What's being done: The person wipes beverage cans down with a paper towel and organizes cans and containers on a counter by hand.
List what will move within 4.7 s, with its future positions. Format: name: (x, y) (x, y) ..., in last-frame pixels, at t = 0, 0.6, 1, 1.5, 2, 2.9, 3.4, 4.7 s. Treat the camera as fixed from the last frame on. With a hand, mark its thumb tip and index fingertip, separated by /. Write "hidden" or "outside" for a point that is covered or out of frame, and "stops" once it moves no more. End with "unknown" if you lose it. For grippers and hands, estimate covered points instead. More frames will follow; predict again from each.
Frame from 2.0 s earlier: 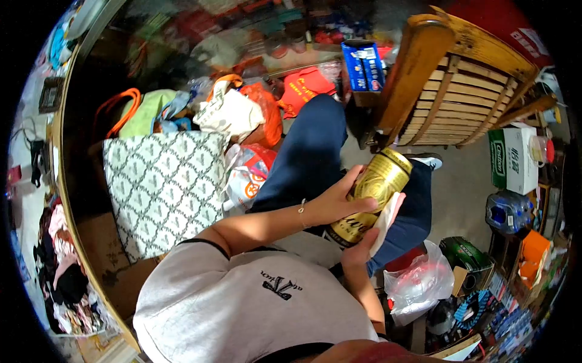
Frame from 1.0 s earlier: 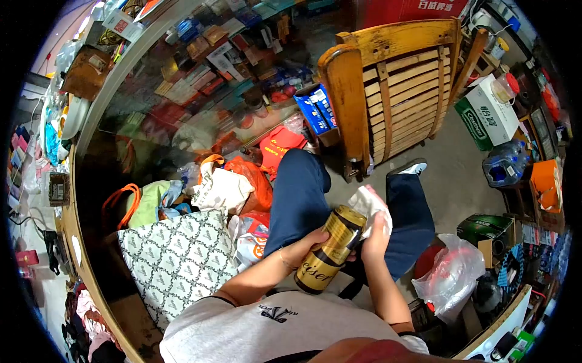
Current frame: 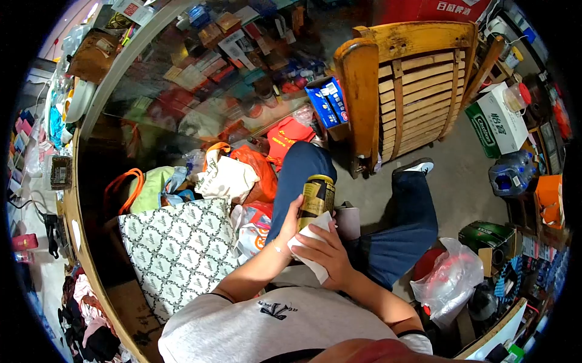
gold beer can: (315, 211) (294, 200) (320, 213) (324, 250) (325, 252) (323, 255) (324, 249) (323, 257)
white paper towel: (314, 245) (354, 224) (326, 229) (365, 230) (374, 226) (375, 227) (354, 214) (349, 225)
left hand: (298, 193)/(327, 201) (278, 183)/(307, 185) (313, 202)/(335, 201) (331, 240)/(342, 217) (320, 245)/(349, 243) (320, 226)/(356, 264) (332, 236)/(347, 227) (339, 267)/(341, 244)
right hand: (304, 276)/(296, 247) (353, 230)/(347, 205) (317, 244)/(310, 224) (368, 234)/(355, 213) (380, 224)/(356, 210) (387, 222)/(362, 200) (361, 211)/(348, 202) (358, 224)/(342, 213)

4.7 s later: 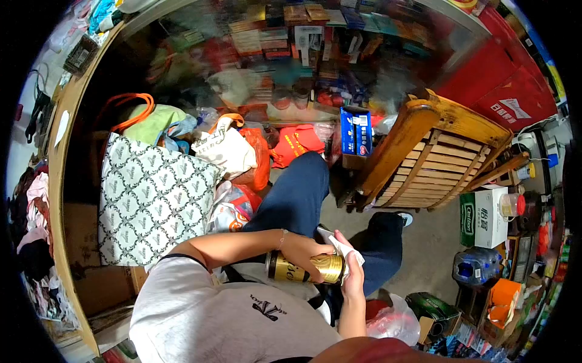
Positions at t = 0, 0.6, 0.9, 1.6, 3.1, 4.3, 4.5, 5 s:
gold beer can: (306, 268) (322, 263) (302, 269) (307, 275) (310, 285) (309, 276) (310, 277) (305, 277)
white paper towel: (342, 249) (381, 258) (348, 260) (350, 262) (355, 268) (353, 263) (349, 265) (342, 261)
left hand: (320, 282)/(326, 262) (333, 265)/(347, 253) (319, 270)/(331, 263) (324, 282)/(330, 280) (332, 288)/(330, 291) (333, 275)/(335, 279) (334, 279)/(333, 279) (326, 280)/(330, 282)
right hand: (353, 251)/(338, 235) (396, 263)/(386, 239) (355, 262)/(335, 241) (351, 258)/(332, 261) (354, 261)/(341, 274) (350, 256)/(339, 262) (348, 255)/(341, 264) (347, 256)/(333, 258)

